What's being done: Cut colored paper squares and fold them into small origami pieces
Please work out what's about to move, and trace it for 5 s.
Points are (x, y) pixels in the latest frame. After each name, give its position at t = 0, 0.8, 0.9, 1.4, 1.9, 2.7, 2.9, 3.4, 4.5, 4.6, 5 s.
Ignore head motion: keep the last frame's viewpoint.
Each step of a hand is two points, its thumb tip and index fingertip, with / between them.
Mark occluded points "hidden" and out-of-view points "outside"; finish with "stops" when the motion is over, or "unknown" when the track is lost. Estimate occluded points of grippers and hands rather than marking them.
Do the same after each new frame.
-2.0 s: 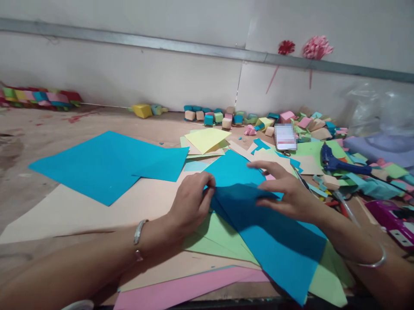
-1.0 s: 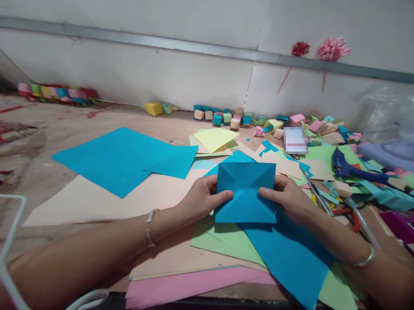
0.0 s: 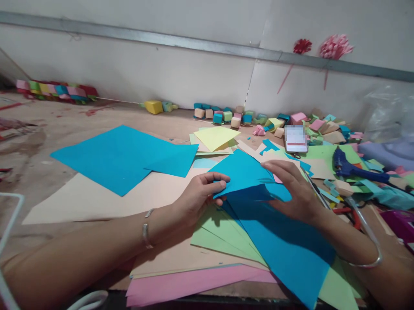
small blue paper square: (242, 181) (247, 195) (247, 195) (246, 194) (246, 196) (244, 196) (244, 197) (244, 194) stops
left hand: (232, 184)/(229, 181) (231, 186)/(232, 184) (229, 185)/(230, 186) (226, 183)/(229, 185) (229, 186)/(231, 188) (225, 187)/(229, 186) (225, 188)/(229, 185) (224, 187)/(227, 191) (244, 196)/(256, 192) (243, 198)/(255, 192) (237, 207)/(251, 191)
right hand: (265, 195)/(262, 169) (264, 184)/(262, 187) (262, 186)/(260, 183) (264, 184)/(266, 190) (263, 182)/(266, 189) (259, 182)/(266, 190) (258, 183)/(264, 190) (256, 183)/(263, 188) (254, 182)/(262, 184) (254, 183)/(262, 184) (255, 181)/(261, 180)

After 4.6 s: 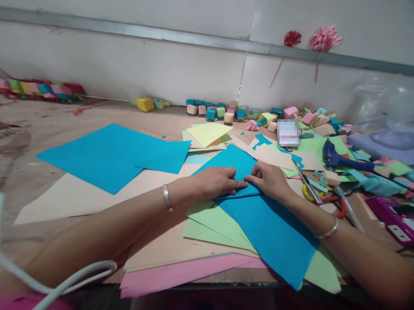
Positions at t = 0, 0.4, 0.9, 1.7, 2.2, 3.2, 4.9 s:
left hand: (235, 192)/(247, 186) (229, 201)/(243, 185) (230, 199)/(242, 183) (230, 202)/(243, 181) (230, 189)/(239, 164) (233, 180)/(244, 170) (213, 199)/(225, 212)
right hand: (246, 177)/(254, 178) (247, 175)/(253, 174) (239, 215)/(236, 200) (262, 185)/(262, 177) (250, 184)/(248, 160) (254, 179)/(263, 184) (260, 175)/(254, 165)

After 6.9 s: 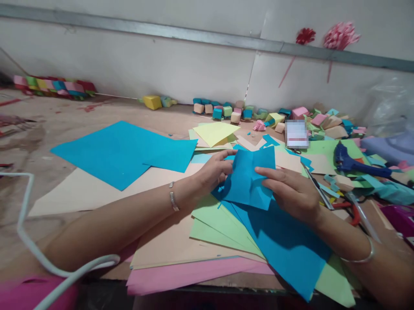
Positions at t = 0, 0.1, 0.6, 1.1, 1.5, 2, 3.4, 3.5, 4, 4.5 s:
small blue paper square: (250, 178) (248, 180) (246, 180) (250, 168) (258, 158) (252, 165) (249, 182) (248, 183) (248, 183) (251, 184)
left hand: (238, 171)/(243, 153) (238, 172)/(242, 152) (246, 173)/(243, 161) (243, 157)/(242, 150) (246, 166)/(237, 171) (242, 163)/(236, 155) (234, 171)/(235, 173) (233, 173)/(234, 175) (238, 180)/(249, 185) (248, 186)/(253, 182)
right hand: (269, 187)/(262, 188) (270, 188)/(261, 190) (263, 181)/(256, 183) (261, 176)/(265, 180) (269, 168)/(270, 170) (263, 173)/(263, 171) (265, 175)/(262, 178) stops

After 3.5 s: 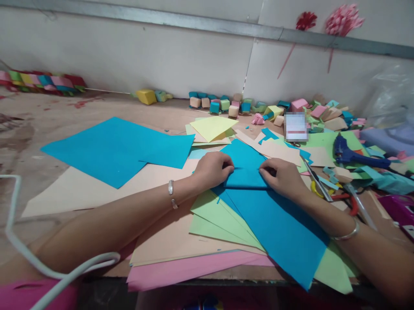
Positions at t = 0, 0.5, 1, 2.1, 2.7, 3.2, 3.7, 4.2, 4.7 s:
small blue paper square: (246, 177) (247, 178) (250, 178) (246, 181) (244, 180) (245, 182) (248, 180) (250, 180) (251, 165)
left hand: (231, 168)/(232, 170) (237, 174)/(247, 179) (247, 180)/(251, 176) (245, 185)/(255, 178) (213, 192)/(221, 194) (247, 212)/(253, 182) (242, 218)/(255, 185) (240, 179)/(245, 154) (236, 158)/(238, 150)
right hand: (263, 171)/(260, 173) (262, 172)/(261, 174) (263, 172)/(263, 173) (275, 197)/(268, 201) (272, 196)/(267, 200) (267, 196)/(257, 187) (283, 182)/(276, 181) (267, 171)/(263, 172) (267, 165)/(266, 153)

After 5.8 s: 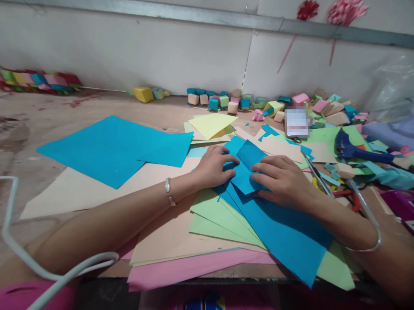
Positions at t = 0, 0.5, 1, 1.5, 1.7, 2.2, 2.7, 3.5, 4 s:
small blue paper square: (250, 167) (251, 169) (247, 166) (236, 185) (236, 185) (236, 183) stops
left hand: (234, 172)/(239, 164) (236, 173)/(240, 164) (234, 190)/(234, 194) (224, 221)/(230, 226) (226, 221)/(231, 225) (219, 217)/(232, 222) (230, 219)/(243, 213) (232, 223)/(246, 212) (238, 221)/(252, 210)
right hand: (254, 190)/(252, 183) (260, 187)/(260, 190) (260, 187)/(262, 192) (253, 193)/(262, 199) (255, 194)/(263, 200) (255, 194)/(263, 201) (254, 194)/(263, 201) (262, 194)/(271, 193) (258, 202)/(266, 194)

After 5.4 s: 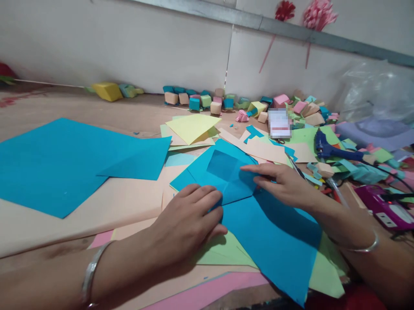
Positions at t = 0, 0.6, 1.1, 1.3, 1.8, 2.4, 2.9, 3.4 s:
small blue paper square: (226, 179) (225, 182) (229, 193) stops
left hand: (227, 226)/(218, 221) (225, 219)/(223, 211) (224, 232)/(223, 225) (222, 231)/(224, 227) (223, 231)/(230, 223) (226, 233)/(230, 224) (225, 236)/(235, 218) (226, 234)/(234, 219)
right hand: (254, 179)/(241, 169) (250, 199)/(240, 196) (241, 208)/(249, 207) (239, 202)/(249, 202) (239, 200)/(250, 200) stops

